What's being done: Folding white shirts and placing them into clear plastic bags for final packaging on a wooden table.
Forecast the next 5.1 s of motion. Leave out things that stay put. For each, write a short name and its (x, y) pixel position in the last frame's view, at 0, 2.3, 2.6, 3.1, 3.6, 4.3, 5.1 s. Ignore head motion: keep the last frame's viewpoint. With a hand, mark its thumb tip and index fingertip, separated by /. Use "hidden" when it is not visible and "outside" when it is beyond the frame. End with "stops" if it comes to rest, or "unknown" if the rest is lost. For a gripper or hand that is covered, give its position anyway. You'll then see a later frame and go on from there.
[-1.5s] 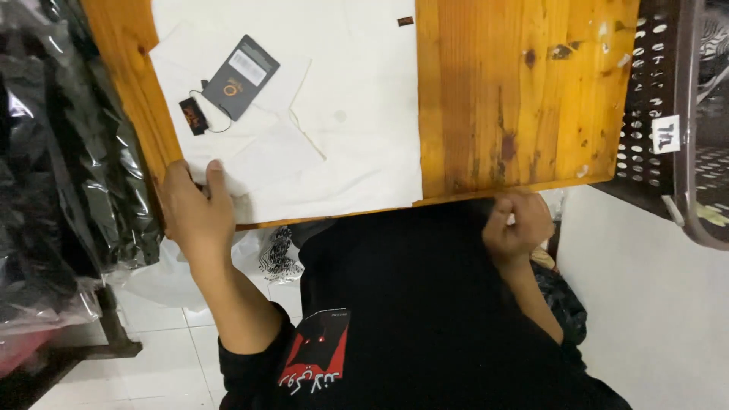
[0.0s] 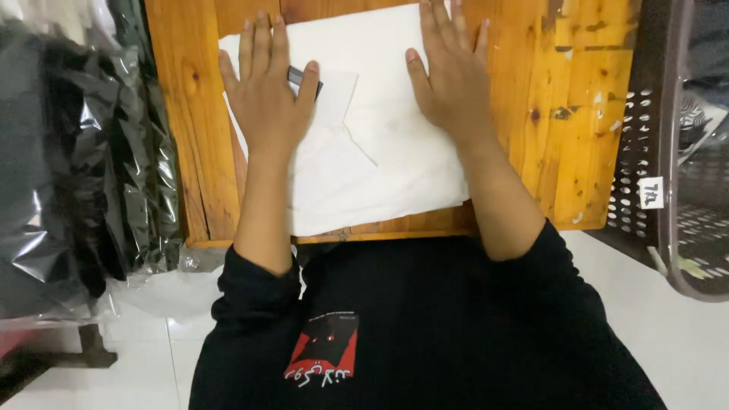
clear plastic bag: hidden hidden outside outside (500, 47) (373, 150) (356, 153)
left hand: (312, 59)/(278, 14) outside outside outside (360, 10)/(387, 6) (274, 220)/(253, 208) (244, 214)/(183, 172)

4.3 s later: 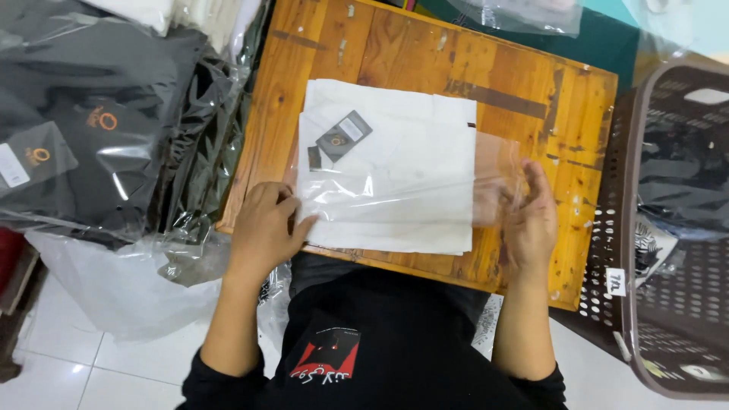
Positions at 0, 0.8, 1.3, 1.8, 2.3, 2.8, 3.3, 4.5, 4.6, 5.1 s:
folded white shirt with hang tag: (387, 171) (387, 171) (387, 171) (387, 171) (387, 171) (387, 171) (387, 167) (494, 237) stops
clear plastic bag: (410, 182) (395, 182) (387, 183) (388, 155) (387, 164) (374, 150) (353, 140) (371, 122) (368, 120) (368, 112)
left hand: (312, 218)/(297, 205) (294, 203)/(261, 156) (293, 185)/(275, 143) (290, 156)/(279, 133) (288, 155)/(279, 135) (376, 199)/(374, 165) (365, 200)/(356, 158) (431, 208)/(424, 174) (419, 200)/(421, 174) (412, 195)/(416, 173)
right hand: (516, 201)/(538, 166) (499, 198)/(540, 162) (491, 196)/(501, 166) (495, 190)/(524, 156) (488, 216)/(513, 180) (470, 216)/(493, 180) (455, 184)/(483, 171) (493, 170)/(505, 155) (491, 173)/(500, 161) (491, 175)/(496, 168)

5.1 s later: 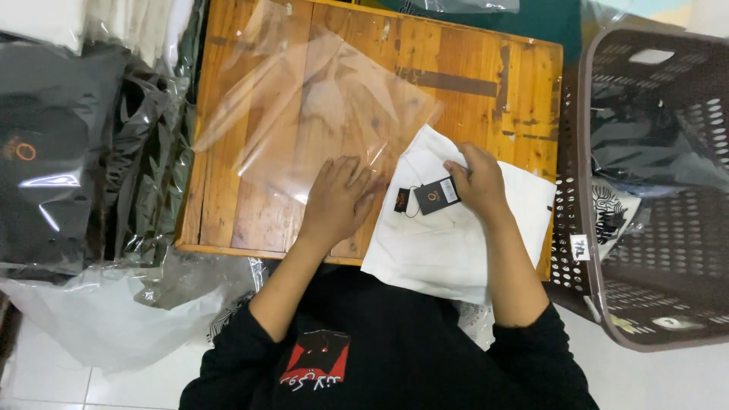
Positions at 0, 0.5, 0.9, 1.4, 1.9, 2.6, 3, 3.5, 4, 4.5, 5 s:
folded white shirt with hang tag: (458, 220) (458, 219) (455, 220) (455, 220) (455, 220) (455, 220) (457, 219) (456, 221) (444, 227) (426, 194) (433, 180)
clear plastic bag: (313, 114) (322, 108) (331, 112) (376, 55) (299, 129) (309, 114) (305, 111) (305, 94) stops
left hand: (370, 192)/(371, 169) (369, 183)/(375, 166) (385, 207)/(378, 165) (326, 177)/(311, 134) (281, 130)/(259, 91) (376, 192)/(366, 164) (370, 186)/(374, 158) (375, 177)/(366, 138) (361, 163)/(368, 132) (372, 178)/(373, 139) (351, 203)/(342, 175)
right hand: (447, 162)/(451, 154) (422, 163)/(438, 136) (422, 144)/(420, 137) (382, 80)/(372, 87) (336, 208)/(334, 217) (400, 178)/(393, 171) (450, 153)/(464, 139) (441, 165)/(446, 159) (407, 171)/(410, 161) (420, 118)/(451, 96) (406, 172)/(418, 155)

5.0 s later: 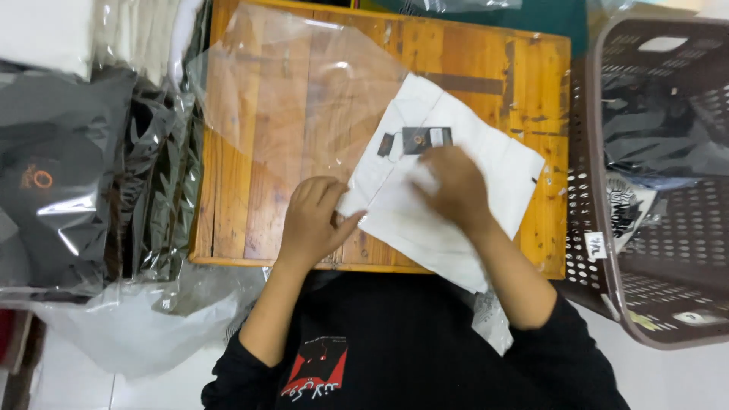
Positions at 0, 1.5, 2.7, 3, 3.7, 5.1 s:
folded white shirt with hang tag: (442, 182) (450, 171) (458, 174) (446, 173) (437, 173) (442, 170)
left hand: (360, 210)/(350, 182) (331, 195)/(327, 193) (326, 186)/(319, 190) (335, 192)/(327, 195) (330, 199)/(327, 199) (321, 199)/(318, 200)
right hand: (414, 176)/(425, 158) (409, 209)/(403, 205) (450, 213)/(438, 219) (409, 222)/(402, 222) (373, 223)/(362, 205) (385, 214)/(375, 189)

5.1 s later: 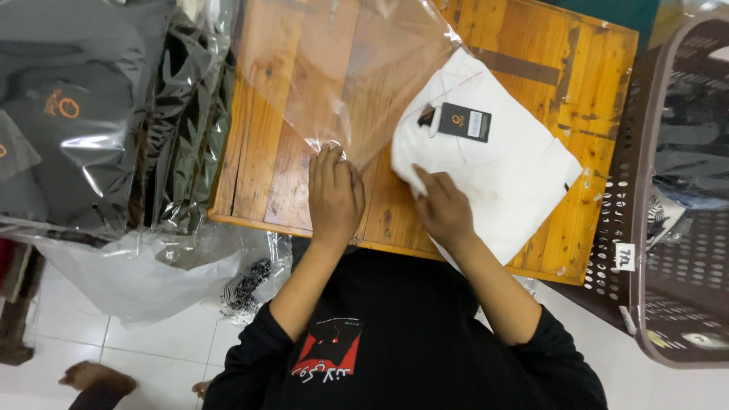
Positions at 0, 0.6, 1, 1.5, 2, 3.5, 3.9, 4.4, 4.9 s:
folded white shirt with hang tag: (484, 157) (466, 157) (459, 158) (440, 154) (422, 171) (426, 173) (432, 178) (421, 173) (432, 170)
clear plastic bag: (353, 71) (355, 73) (354, 72) (354, 71) (383, 61) (414, 87) (422, 93) (414, 98) (414, 93)
left hand: (353, 171)/(350, 172) (354, 170)/(351, 173) (353, 173)/(345, 152) (346, 175)/(337, 138) (332, 156)/(344, 112) (342, 176)/(338, 165) (357, 183)/(343, 159) (465, 208)/(473, 170) (353, 162)/(346, 150)
right hand: (416, 195)/(410, 168) (381, 191)/(373, 162) (416, 201)/(412, 167) (388, 177)/(389, 143) (440, 160)/(438, 150) (518, 169)/(512, 155) (527, 180)/(528, 163) (506, 185)/(509, 184) (533, 145)/(528, 142)

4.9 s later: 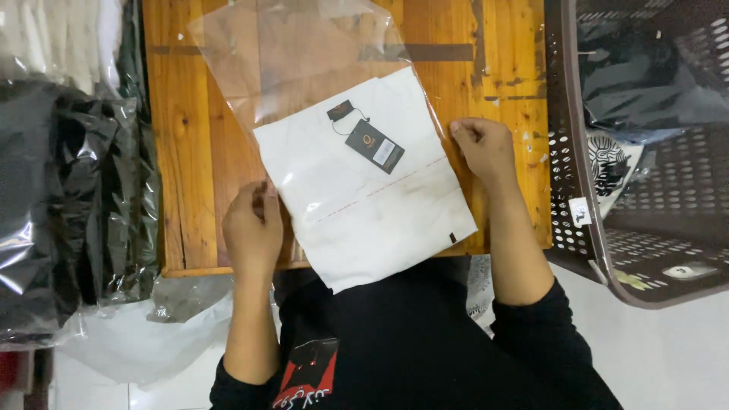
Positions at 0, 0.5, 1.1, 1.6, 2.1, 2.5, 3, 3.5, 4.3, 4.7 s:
folded white shirt with hang tag: (364, 177) (365, 181) (375, 185) (354, 165) (352, 144) (358, 162) (343, 121) (342, 121) (343, 170) (344, 162)
clear plastic bag: (325, 108) (332, 109) (356, 133) (345, 108) (348, 98) (356, 133) (340, 114) (339, 110) (342, 154) (346, 152)
left hand: (280, 190)/(273, 180) (285, 206)/(287, 211) (301, 230)/(306, 229) (272, 200)/(256, 186) (275, 176)/(254, 153) (283, 204)/(255, 175) (284, 203)/(255, 172) (314, 237)/(279, 187) (273, 252)/(263, 239) (267, 219)/(255, 211)
right hand: (459, 126)/(456, 124) (449, 148)/(445, 145) (469, 197)/(462, 192) (449, 187)/(445, 178) (444, 164)/(439, 168) (459, 201)/(445, 196) (463, 187)/(451, 177) (454, 181)/(453, 172) (440, 229)/(438, 225) (425, 212)/(445, 190)

